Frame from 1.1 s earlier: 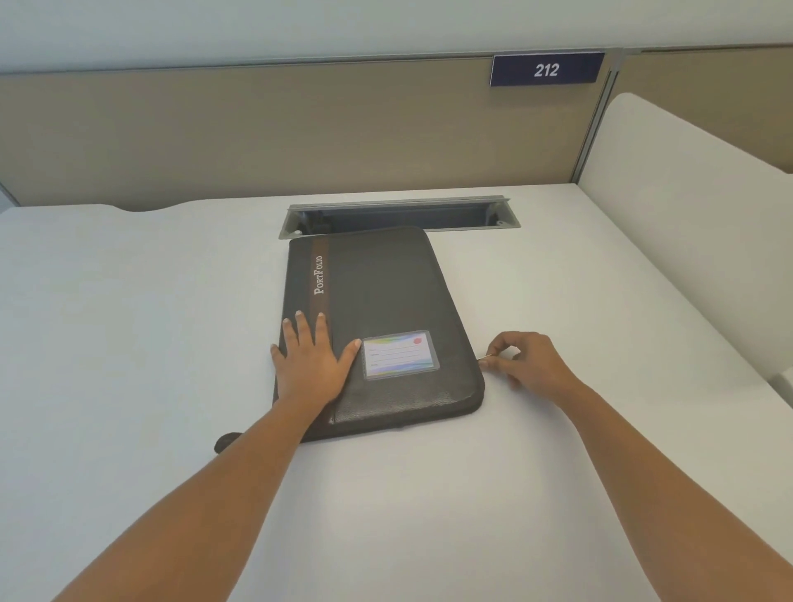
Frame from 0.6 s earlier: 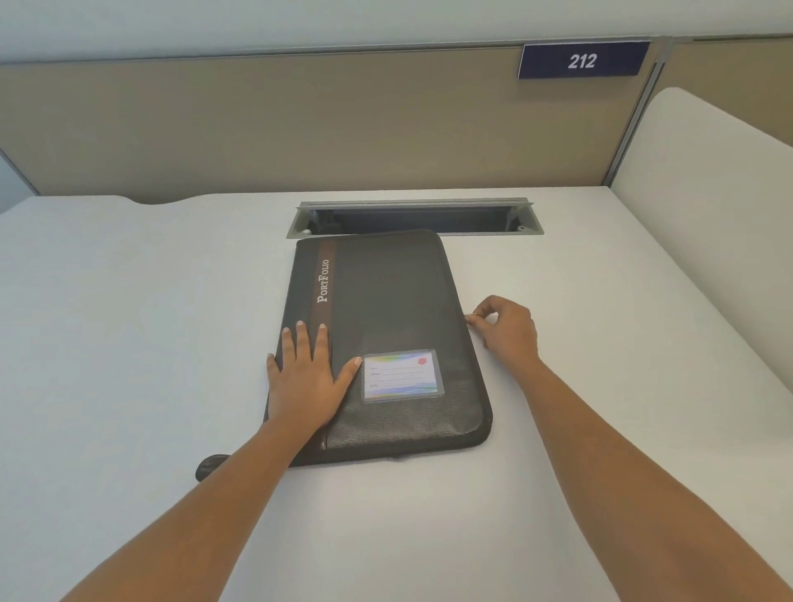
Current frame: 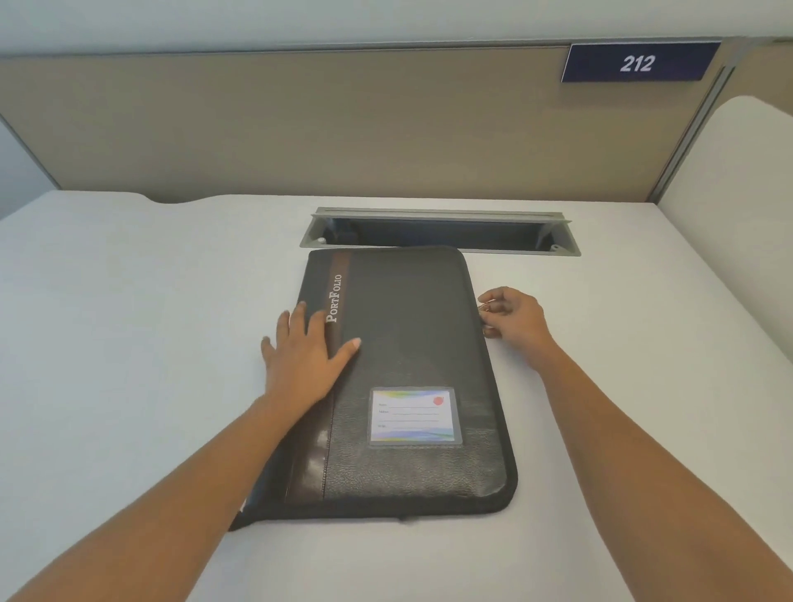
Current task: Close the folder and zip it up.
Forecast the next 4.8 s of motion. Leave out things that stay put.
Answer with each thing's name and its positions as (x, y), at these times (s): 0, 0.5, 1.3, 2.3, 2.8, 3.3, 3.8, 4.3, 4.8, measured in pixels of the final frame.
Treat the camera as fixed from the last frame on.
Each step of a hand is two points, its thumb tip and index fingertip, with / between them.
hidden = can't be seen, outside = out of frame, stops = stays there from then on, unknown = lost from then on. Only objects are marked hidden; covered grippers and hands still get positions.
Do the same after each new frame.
dark leather zip portfolio folder: (387, 367) (390, 376) (392, 398) (396, 395) (397, 399) (398, 396) (396, 396) (403, 403) (402, 402)
left hand: (355, 338)/(323, 313) (366, 311)/(334, 276) (373, 328)/(338, 290) (367, 322)/(333, 291) (367, 268)/(361, 257) (350, 257)/(352, 260) (351, 254)/(354, 256) (366, 255)/(357, 245) (362, 262)/(326, 216)
right hand: (482, 314)/(481, 305) (481, 293)/(481, 289) (458, 264)/(463, 265) (451, 260)/(456, 253) (465, 254)/(465, 252) (448, 243)/(448, 235) (453, 250)/(454, 247) (366, 244)/(375, 235) (340, 253)/(347, 258)

